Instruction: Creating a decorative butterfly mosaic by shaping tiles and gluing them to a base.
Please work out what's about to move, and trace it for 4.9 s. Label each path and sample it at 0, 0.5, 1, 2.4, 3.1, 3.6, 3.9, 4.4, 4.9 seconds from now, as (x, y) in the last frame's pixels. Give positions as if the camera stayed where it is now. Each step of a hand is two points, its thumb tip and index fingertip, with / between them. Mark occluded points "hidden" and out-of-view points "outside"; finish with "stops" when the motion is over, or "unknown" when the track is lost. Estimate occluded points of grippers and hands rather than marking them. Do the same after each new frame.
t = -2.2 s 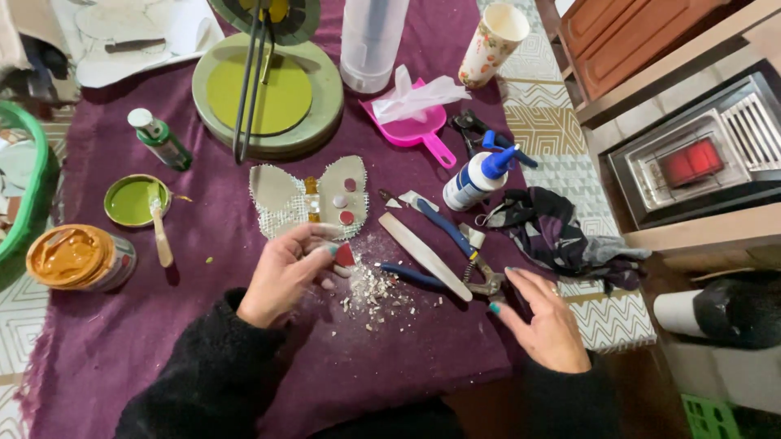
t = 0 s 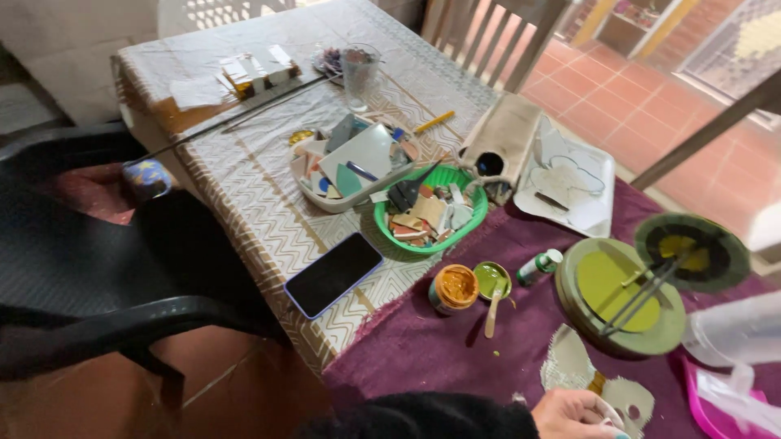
small red tile piece: hidden (610, 416) (618, 422) outside (631, 435) (629, 437) outside outside outside
left hand: (609, 437)/(607, 434) (602, 402)/(609, 406) (606, 420)/(614, 411) outside outside (617, 436)/(629, 423) outside/(633, 428) outside/(639, 438) outside/(643, 438)

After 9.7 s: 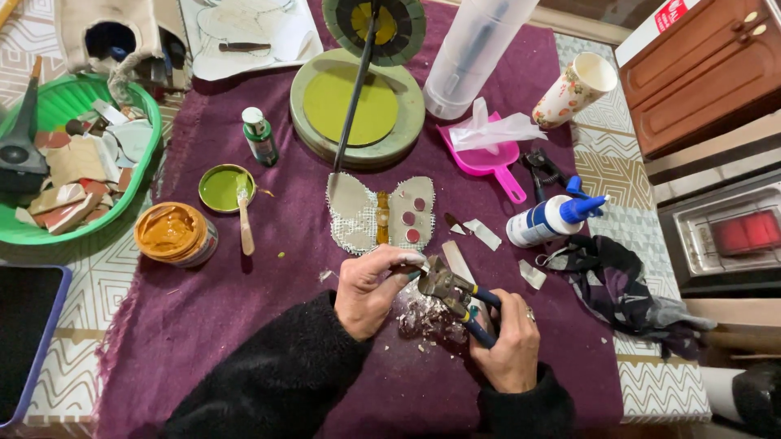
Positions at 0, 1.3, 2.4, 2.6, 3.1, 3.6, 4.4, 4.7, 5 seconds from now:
left hand: (406, 277)/(420, 258) (406, 259)/(412, 245) (409, 269)/(416, 255) (411, 265)/(416, 251) (407, 262)/(414, 249) (409, 268)/(417, 253) (406, 260)/(410, 241) (406, 259)/(413, 248) (408, 263)/(414, 250)
right hand: (477, 310)/(492, 292) (474, 326)/(494, 279) (480, 317)/(490, 296) (478, 319)/(489, 297) (472, 318)/(493, 280) (472, 319)/(486, 288) (476, 319)/(492, 289) (472, 316)/(492, 280) (469, 320)/(493, 279)

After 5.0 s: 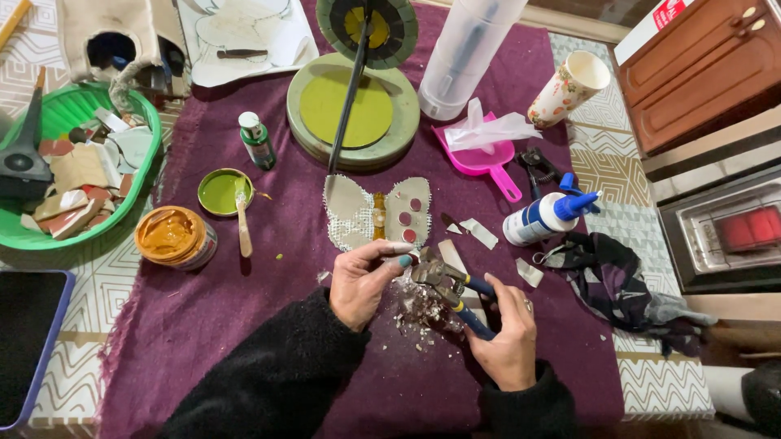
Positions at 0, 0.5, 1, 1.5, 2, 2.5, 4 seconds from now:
right hand: (466, 318)/(489, 276) (466, 317)/(481, 284) (467, 314)/(481, 289) (469, 311)/(482, 290) (469, 313)/(484, 290) (467, 318)/(490, 277) (466, 317)/(481, 288)

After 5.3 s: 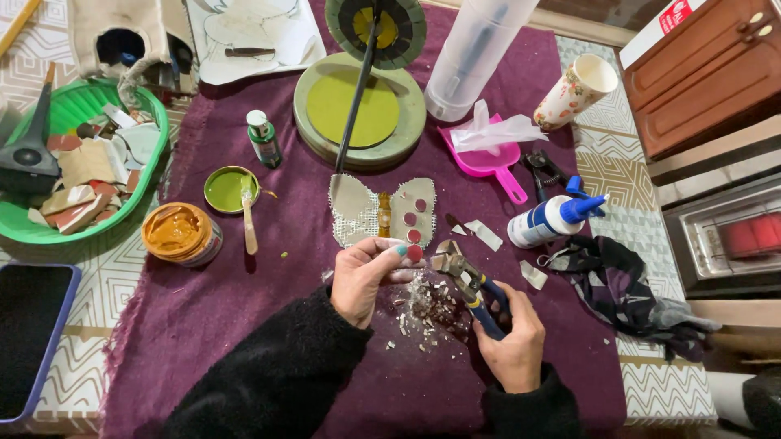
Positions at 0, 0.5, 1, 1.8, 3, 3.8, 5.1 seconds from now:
left hand: (399, 249)/(406, 247) (407, 257)/(412, 246) (412, 264)/(417, 250) (411, 268)/(418, 253) (400, 253)/(402, 248) (410, 264)/(415, 251) (410, 269)/(417, 256)
right hand: (478, 315)/(495, 284) (475, 323)/(492, 283) (472, 327)/(495, 278) (470, 327)/(485, 285) (476, 321)/(488, 287) (469, 328)/(489, 277) (471, 330)/(485, 281)

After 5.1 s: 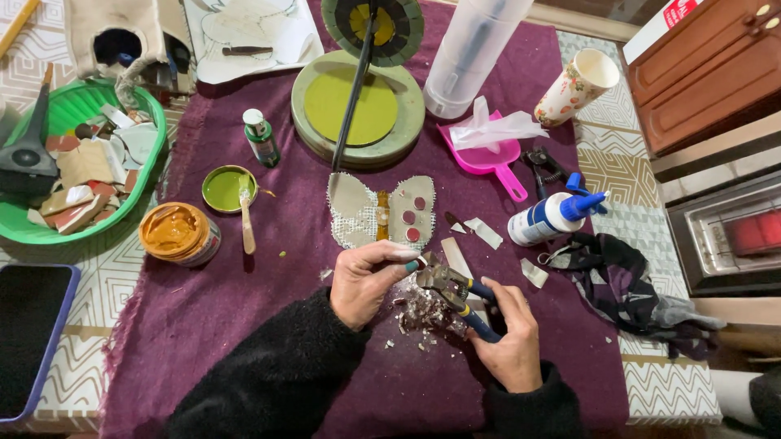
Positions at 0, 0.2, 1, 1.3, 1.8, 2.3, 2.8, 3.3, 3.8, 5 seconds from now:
left hand: (408, 268)/(415, 254) (410, 269)/(417, 255) (411, 266)/(418, 256) (409, 269)/(417, 258) (405, 268)/(416, 257) (404, 268)/(416, 258) (403, 257)/(410, 247) (391, 246)/(410, 244) (400, 255)/(411, 244) (409, 261)/(413, 241)

